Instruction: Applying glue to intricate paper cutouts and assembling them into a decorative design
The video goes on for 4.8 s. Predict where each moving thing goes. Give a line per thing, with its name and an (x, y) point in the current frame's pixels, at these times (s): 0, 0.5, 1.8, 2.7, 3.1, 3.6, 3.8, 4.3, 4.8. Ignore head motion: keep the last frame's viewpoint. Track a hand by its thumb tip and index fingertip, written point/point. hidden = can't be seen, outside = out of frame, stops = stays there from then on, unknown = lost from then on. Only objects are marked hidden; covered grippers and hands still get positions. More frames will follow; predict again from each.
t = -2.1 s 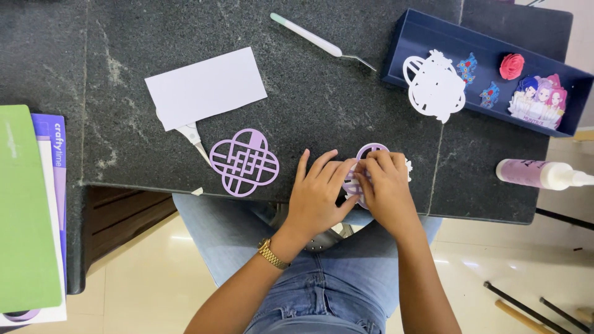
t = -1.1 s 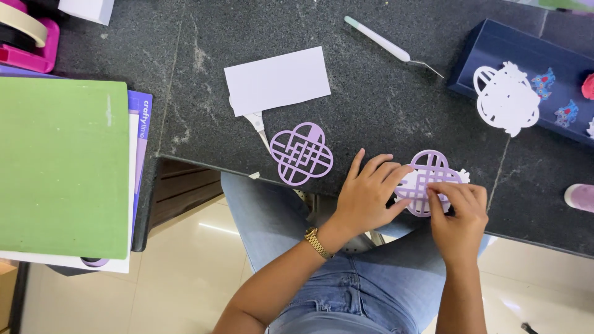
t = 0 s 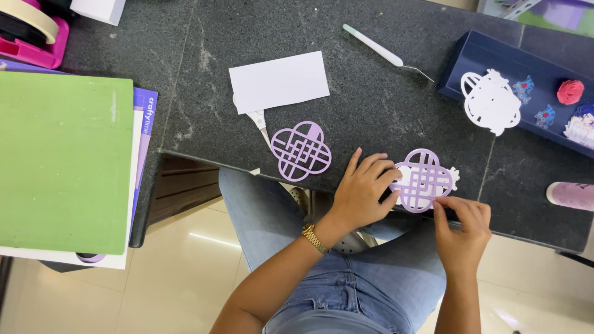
purple knot cutout with a solid patch: (301, 151) (301, 149) (339, 154) (346, 160) (341, 161) (347, 163) stops
tiny purple paper strip: (433, 199) (449, 202) (464, 210) (457, 208) (448, 201) (433, 186) (430, 184) (425, 180) (419, 176)
left hand: (397, 191)/(399, 178) (339, 176)/(313, 141) (375, 192)/(360, 140) (382, 178)/(337, 139) (344, 190)/(320, 149) (360, 206)/(331, 165) (387, 225)/(382, 185) (396, 219)/(402, 177) (395, 218)/(401, 178)
right hand: (437, 202)/(437, 200) (455, 208)/(453, 208) (469, 216)/(468, 216) (463, 213)/(462, 213) (451, 207)/(454, 205) (430, 190)/(437, 185) (428, 181)/(427, 180) (425, 178)/(419, 177) (423, 179)/(428, 175)

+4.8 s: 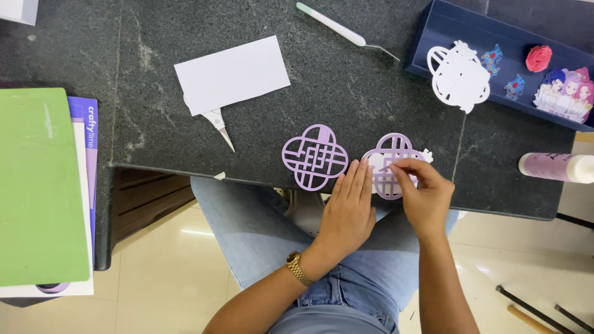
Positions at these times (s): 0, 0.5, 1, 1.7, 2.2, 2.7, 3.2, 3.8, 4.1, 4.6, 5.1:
left hand: (369, 209)/(370, 168) (369, 206)/(373, 167) (368, 200)/(378, 168) (367, 204)/(377, 169) (367, 201)/(375, 168) (366, 200)/(374, 168) (365, 202)/(373, 167) (368, 207)/(372, 168) (373, 206)/(373, 166) (381, 203)/(371, 147) (371, 197)/(375, 139)
right hand: (393, 167)/(397, 163) (383, 159)/(383, 154) (392, 155)/(391, 150) (385, 169)/(382, 160) (382, 169)/(380, 159) (381, 170)/(382, 157) (382, 169)/(382, 158) (381, 168)/(382, 158) (418, 172)/(423, 159) (438, 195)/(449, 182) (419, 194)/(439, 158)

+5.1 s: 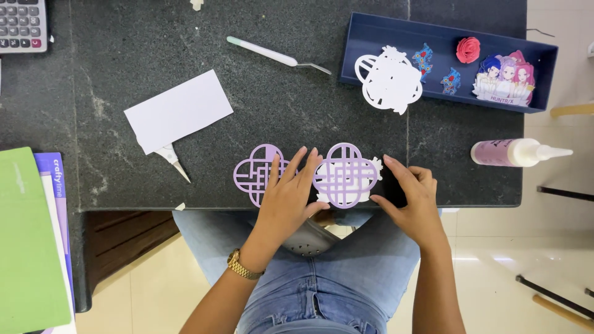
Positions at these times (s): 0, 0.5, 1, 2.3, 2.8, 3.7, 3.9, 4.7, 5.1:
white glue bottle with purple label: (510, 152) (510, 152) (510, 152) (528, 266) (530, 279) (532, 298) (524, 298) stops
left hand: (326, 207)/(316, 151) (325, 206)/(315, 149) (327, 208)/(317, 151) (288, 224)/(272, 248) (434, 170)/(436, 164) (332, 183)/(328, 162) (330, 183)/(327, 164) (329, 179)/(325, 158) (334, 176)/(330, 177)
right hand: (374, 197)/(385, 160) (373, 189)/(383, 154) (390, 185)/(403, 160) (511, 288)/(527, 269) unknown

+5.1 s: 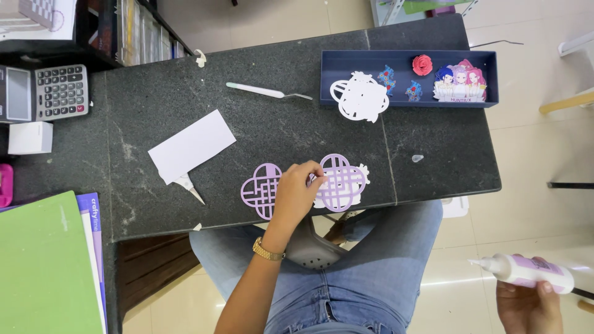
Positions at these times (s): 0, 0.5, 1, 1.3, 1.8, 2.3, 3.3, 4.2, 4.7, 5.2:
lavender open lattice knot cutout: (337, 183) (337, 183) (336, 182) (344, 192) (348, 218) (324, 236) (311, 253) (348, 319) (345, 328) (345, 325)
white glue bottle with purple label: (529, 273) (532, 277) (525, 274) (473, 250) (382, 247) (335, 284) outside outside outside outside
tiny purple paper strip: (314, 176) (299, 146) stops
left hand: (326, 179)/(322, 180) (301, 137)/(299, 135) (330, 163)/(332, 165) (333, 170)/(337, 169) (316, 216)/(308, 203) (323, 235)/(323, 215) (273, 233)/(314, 225) outside/(372, 303) outside/(372, 302) outside/(372, 299)
right hand: (545, 284)/(537, 262) (550, 285)/(539, 266) (550, 279)/(524, 263) (495, 261)/(453, 238) (384, 260)/(373, 224) (314, 302)/(319, 277) outside/(315, 322) outside outside/(467, 331) outside

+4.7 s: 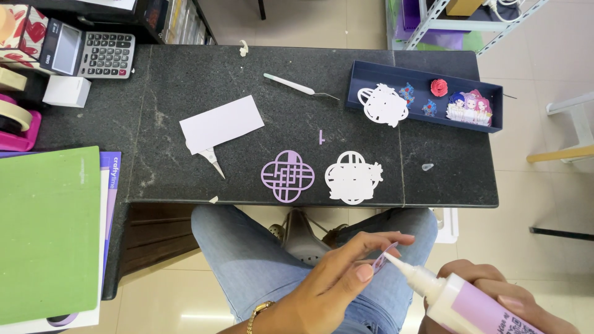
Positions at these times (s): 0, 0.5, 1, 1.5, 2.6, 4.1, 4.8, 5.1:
lavender open lattice knot cutout: (376, 264) (375, 263) (371, 274) (372, 281) stops
white glue bottle with purple label: (480, 311) (474, 311) (484, 307) (500, 301) (481, 316) (484, 313) (488, 304) (488, 306)
left hand: (368, 265)/(403, 242) (367, 265)/(403, 240) (366, 268)/(403, 246) (369, 273)/(402, 255) (359, 267)/(394, 250) (359, 272)/(382, 250) (360, 268)/(381, 238) (359, 267)/(381, 239)
right hand: (427, 314)/(473, 294) (413, 317)/(468, 296) (444, 304)/(501, 292) (498, 328)/(497, 279) (430, 316)/(502, 304) (424, 316)/(498, 299) (475, 319)/(507, 288) (474, 315)/(510, 289)

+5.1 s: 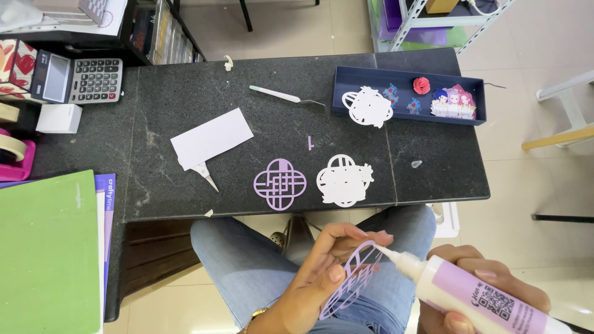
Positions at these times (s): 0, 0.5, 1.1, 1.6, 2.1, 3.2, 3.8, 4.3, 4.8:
lavender open lattice knot cutout: (353, 281) (352, 285) (352, 283) (351, 278) (351, 270) (354, 265) (360, 242) (365, 247) (364, 251)
white glue bottle with purple label: (471, 297) (469, 308) (462, 307) (454, 311) (436, 314) (441, 302) (459, 287) (448, 294) (456, 291)
left hand: (341, 270)/(365, 240) (348, 275)/(375, 249) (348, 276)/(373, 247) (345, 272)/(371, 242) (340, 264)/(365, 236) (341, 258)/(368, 231) (339, 228)/(366, 202) (349, 239)/(375, 211) (346, 243)/(380, 208)
right hand: (458, 308)/(491, 279) (446, 313)/(493, 292) (435, 315)/(486, 293) (459, 325)/(473, 298) (467, 327)/(458, 296) (454, 313)/(460, 283) (419, 291)/(478, 272) (406, 306)/(471, 278) (433, 306)/(479, 277)

